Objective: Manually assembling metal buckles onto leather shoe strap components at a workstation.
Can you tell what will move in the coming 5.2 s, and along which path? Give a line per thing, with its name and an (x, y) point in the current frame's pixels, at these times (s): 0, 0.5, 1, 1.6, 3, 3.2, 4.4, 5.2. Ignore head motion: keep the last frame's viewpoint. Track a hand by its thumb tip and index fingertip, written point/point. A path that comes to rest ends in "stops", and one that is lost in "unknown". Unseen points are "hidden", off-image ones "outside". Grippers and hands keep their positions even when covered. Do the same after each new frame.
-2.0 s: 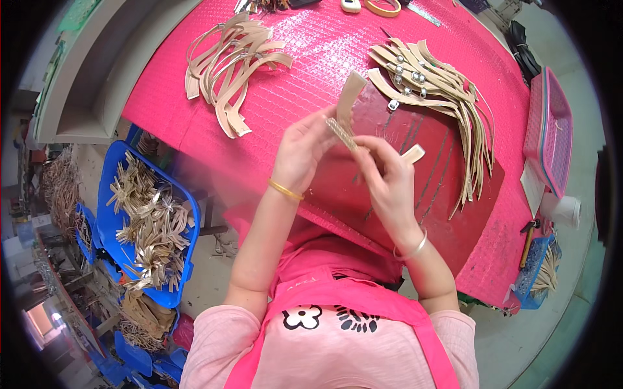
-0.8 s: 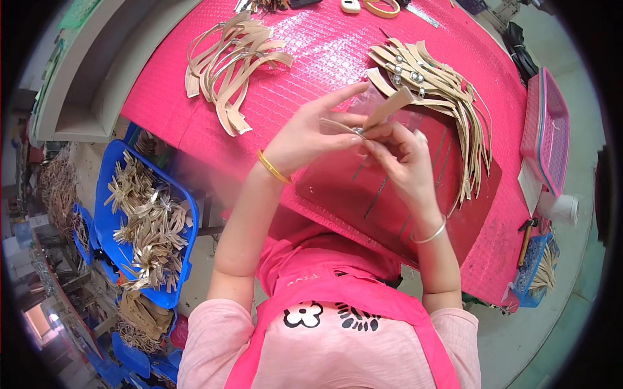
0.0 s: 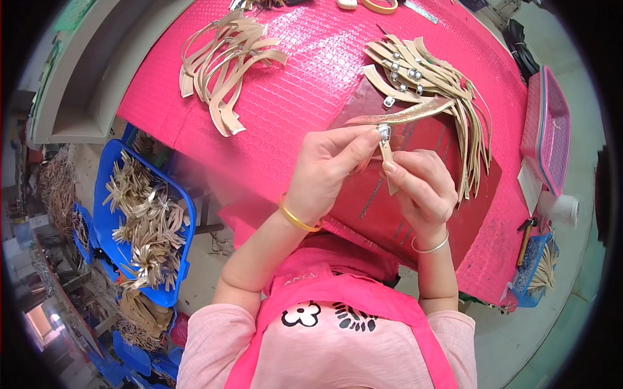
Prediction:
beige leather shoe strap with buckle: (387, 119) (371, 115) (356, 133) (356, 122) (244, 82) stops
beige leather shoe strap with buckle: hidden hidden hidden hidden (467, 65) (463, 90) (370, 115) (391, 116)
left hand: (366, 133)/(382, 132) (357, 127)/(372, 124) (365, 154)/(369, 142) (342, 147)/(346, 123) (449, 73)/(457, 91) (433, 53)/(435, 55) (356, 113)/(359, 96) (363, 133)/(359, 104)
right hand: (388, 175)/(385, 162) (368, 185)/(369, 177) (387, 132)/(386, 132) (373, 139)/(374, 153) (484, 95)/(482, 91) (471, 139)/(467, 123) (382, 121)/(385, 125) (392, 131)/(399, 107)

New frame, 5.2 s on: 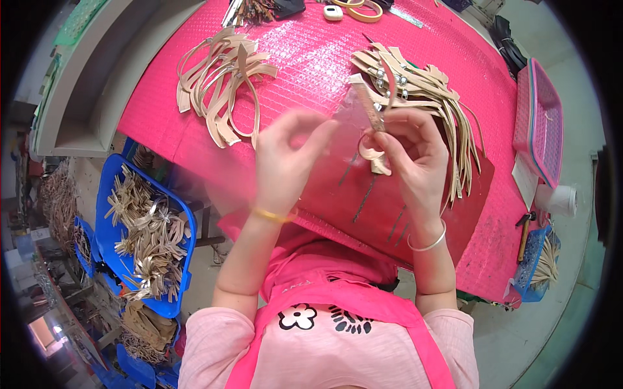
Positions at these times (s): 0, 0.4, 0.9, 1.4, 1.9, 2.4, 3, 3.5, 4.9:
beige leather shoe strap with buckle: (376, 122) (386, 121) (363, 118) (355, 124) (331, 134) (354, 122) (353, 143) (332, 134) hidden
bunch of looped beige shoe straps: (219, 82) (219, 82) (219, 82) (219, 82) (219, 82) (219, 82) (219, 82) (219, 82) (231, 94)
left hand: (350, 140)/(345, 112) (378, 142)/(389, 135) (354, 129)/(373, 132) (345, 139)/(362, 142) (361, 158)/(362, 147) (349, 142)/(349, 124) (361, 151)/(360, 143) (363, 158)/(361, 146) (252, 102)/(240, 91)
right hand: (378, 137)/(383, 113) (396, 130)/(400, 104) (371, 182)/(372, 176) (369, 176)/(369, 161) (375, 133)/(377, 132) (380, 139)/(382, 152) (382, 150)/(393, 158) (368, 135)/(366, 124) (263, 98)/(265, 103)

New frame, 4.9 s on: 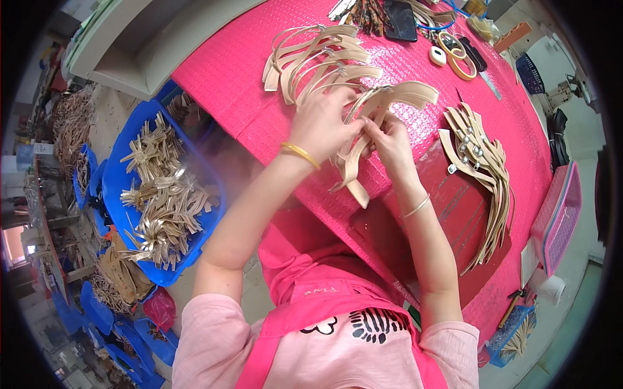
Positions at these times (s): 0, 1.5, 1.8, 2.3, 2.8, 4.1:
beige leather shoe strap with buckle: hidden (506, 177) (484, 167) (428, 186) (415, 184) (441, 178)
bunch of looped beige shoe straps: (336, 97) (313, 57) stops
left hand: (357, 117)/(347, 98) (495, 156)/(495, 162) (463, 126)/(443, 112) (412, 129)/(409, 115) (400, 128)/(402, 120) (425, 185)/(436, 162)
right hand: (365, 116)/(363, 121) (504, 209)/(507, 209) (487, 243)/(493, 234) (385, 269)/(377, 256) (361, 263)/(353, 255) (453, 205)/(455, 198)

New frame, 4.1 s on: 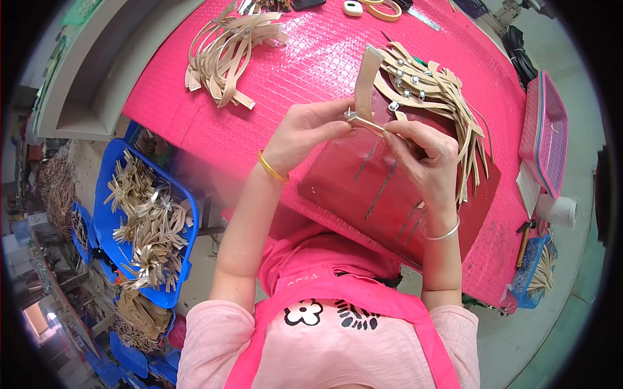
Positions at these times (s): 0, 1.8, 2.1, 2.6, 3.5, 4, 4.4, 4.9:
beige leather shoe strap with buckle: (364, 113) (390, 109) (389, 113) (392, 121) (378, 119) (343, 121) (251, 48) (255, 82)
left hand: (347, 126)/(357, 101) (386, 116)/(400, 123) (383, 120)/(399, 128) (384, 124)/(400, 140) (369, 134)/(370, 106) (369, 148)/(375, 136) (275, 45)/(270, 37) (443, 81)/(450, 88)
right hand: (389, 137)/(388, 128) (393, 190)/(393, 182) (389, 193)/(394, 191) (394, 204)/(394, 199) (395, 134)/(394, 148) (381, 126)/(378, 133) (379, 75)/(387, 69) (452, 167)/(454, 169)

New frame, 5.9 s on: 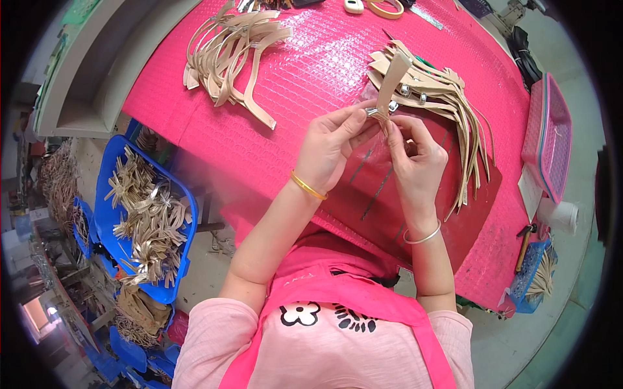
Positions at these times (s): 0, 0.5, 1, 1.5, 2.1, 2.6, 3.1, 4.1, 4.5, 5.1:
beige leather shoe strap with buckle: (384, 113) (373, 107) (382, 127) (394, 113) (384, 124) (362, 119) (358, 125) (378, 134) (343, 125) (272, 51)
left hand: (359, 110)/(374, 100) (357, 108)/(357, 87) (383, 126)/(396, 136) (379, 129)/(398, 128) (383, 148)/(388, 144) (362, 141)/(366, 124) (360, 139)/(361, 122) (374, 145)/(373, 134) (371, 145)/(373, 132) (278, 61)/(275, 45)
right hand: (391, 126)/(392, 122) (385, 135)/(384, 126) (400, 145)/(409, 126) (400, 175)/(398, 160) (396, 167)/(398, 158) (400, 132)/(392, 138) (383, 125)/(380, 142) (412, 118)/(401, 127) (398, 133)/(393, 144) (377, 47)/(380, 45)

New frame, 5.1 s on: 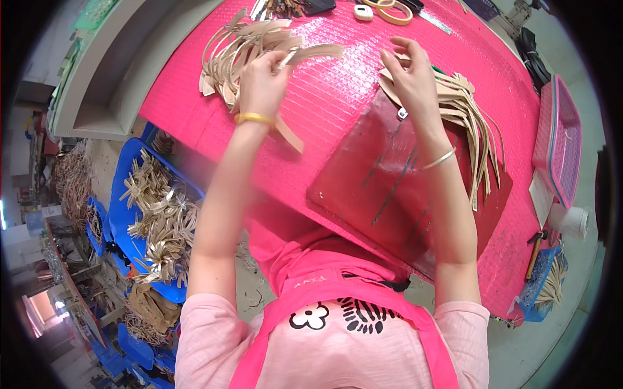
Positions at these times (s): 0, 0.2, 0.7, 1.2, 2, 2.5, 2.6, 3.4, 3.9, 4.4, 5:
beige leather shoe strap with buckle: hidden hidden hidden hidden (409, 117) (329, 129) (329, 124) (307, 108) (307, 109) (350, 120) (380, 123)
bunch of looped beige shoe straps: (238, 58) (243, 57) (242, 64) (224, 51) stops
left hand: (290, 70)/(287, 55) (247, 61)/(244, 59) (232, 56)/(230, 29) (211, 48)/(203, 12) (387, 84)/(398, 89) (307, 87)/(296, 76) (305, 90)/(290, 73) (289, 111)/(297, 93) (295, 121)/(291, 99) (341, 135)/(359, 135) (383, 152)/(387, 134)
right hand: (385, 56)/(388, 53) (385, 95)/(384, 88) (388, 148)/(386, 144) (478, 113)/(482, 111) (448, 212)/(443, 193) (383, 189)/(374, 191) (360, 139)/(351, 147) (320, 114)/(319, 109) (322, 127)/(308, 115) (363, 138)/(367, 118) (396, 124)/(396, 103)

